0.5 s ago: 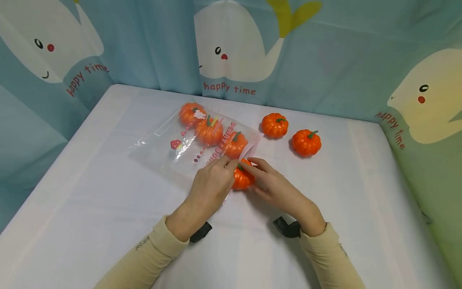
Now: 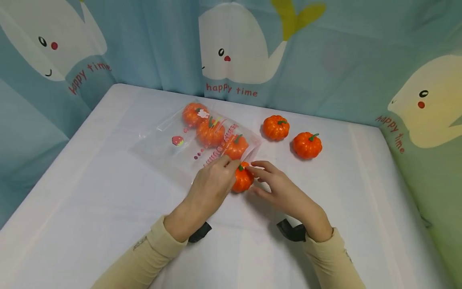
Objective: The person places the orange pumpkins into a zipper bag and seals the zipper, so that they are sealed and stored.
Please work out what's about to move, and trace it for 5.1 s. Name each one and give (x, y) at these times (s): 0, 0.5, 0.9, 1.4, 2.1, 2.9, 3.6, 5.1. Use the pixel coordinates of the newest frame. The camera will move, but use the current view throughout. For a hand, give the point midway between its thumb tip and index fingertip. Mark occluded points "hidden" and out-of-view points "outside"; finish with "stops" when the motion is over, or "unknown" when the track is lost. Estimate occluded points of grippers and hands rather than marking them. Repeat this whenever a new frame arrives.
small orange pumpkin: (240, 177) (241, 172) (236, 170) (232, 165) (228, 158) stops
small orange pumpkin: (307, 146) (307, 146) (307, 146) (307, 146) (307, 146) (306, 146) (299, 152) (265, 174)
left hand: (236, 169) (243, 168) (244, 170) (245, 167) (248, 167) (253, 169) stops
right hand: (247, 180) (245, 183) (244, 186) (244, 185) (263, 173) (303, 147) (296, 151) (261, 174)

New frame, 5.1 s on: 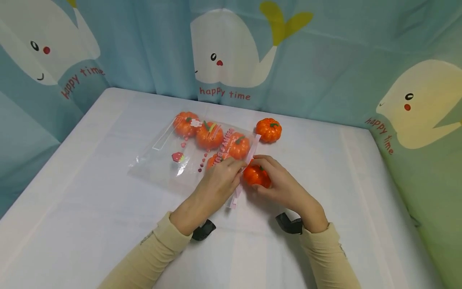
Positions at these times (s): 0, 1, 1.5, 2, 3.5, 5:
small orange pumpkin: (256, 176) (251, 178) (245, 177) (237, 177) (216, 166) (213, 164)
right hand: (253, 176) (251, 178) (254, 179) (246, 188) (240, 192) (274, 134)

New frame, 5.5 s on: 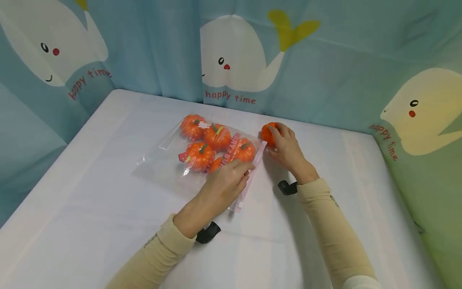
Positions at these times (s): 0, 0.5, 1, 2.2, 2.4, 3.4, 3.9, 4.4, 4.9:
small orange pumpkin: (271, 135) (274, 140) (279, 150) (276, 168) (273, 171) (260, 179) (259, 179) (252, 179) (247, 177)
right hand: (269, 138) (271, 142) (279, 150) (273, 174) (268, 177) (254, 187) (266, 186) (258, 192) (255, 196)

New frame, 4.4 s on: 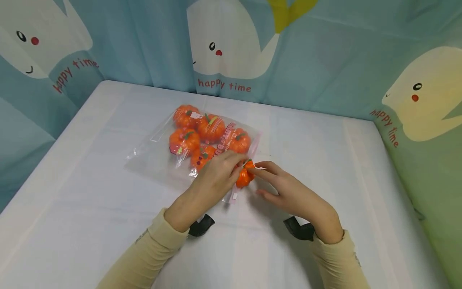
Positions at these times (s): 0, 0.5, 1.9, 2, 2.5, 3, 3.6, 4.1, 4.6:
clear zipper bag with pink print: (196, 150) (196, 151) (197, 151) (197, 151) (197, 151) (197, 151) (197, 153) (199, 155) (203, 156)
small orange pumpkin: (185, 142) (185, 142) (185, 142) (185, 142) (185, 142) (185, 142) (185, 142) (185, 142) (175, 142)
small orange pumpkin: (242, 173) (237, 171) (223, 162) (223, 162) (223, 162) (223, 162) (223, 162) (223, 162) (238, 164)
left hand: (245, 164) (245, 164) (247, 165) (247, 165) (247, 166) (243, 162) (239, 146) (252, 129) (248, 123)
right hand: (253, 185) (250, 189) (248, 182) (250, 182) (241, 187) (246, 198) (238, 207) (242, 208) (250, 201)

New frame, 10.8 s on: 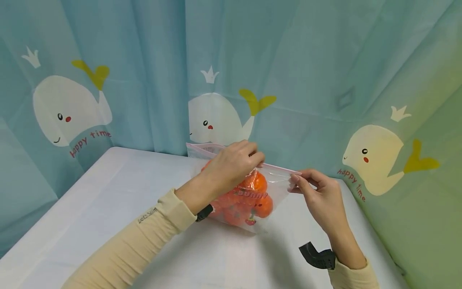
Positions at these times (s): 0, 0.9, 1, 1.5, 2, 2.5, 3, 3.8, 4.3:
left hand: (258, 166) (249, 163) (249, 163) (241, 160) (236, 158) (236, 157) (233, 157) (228, 156) (221, 153)

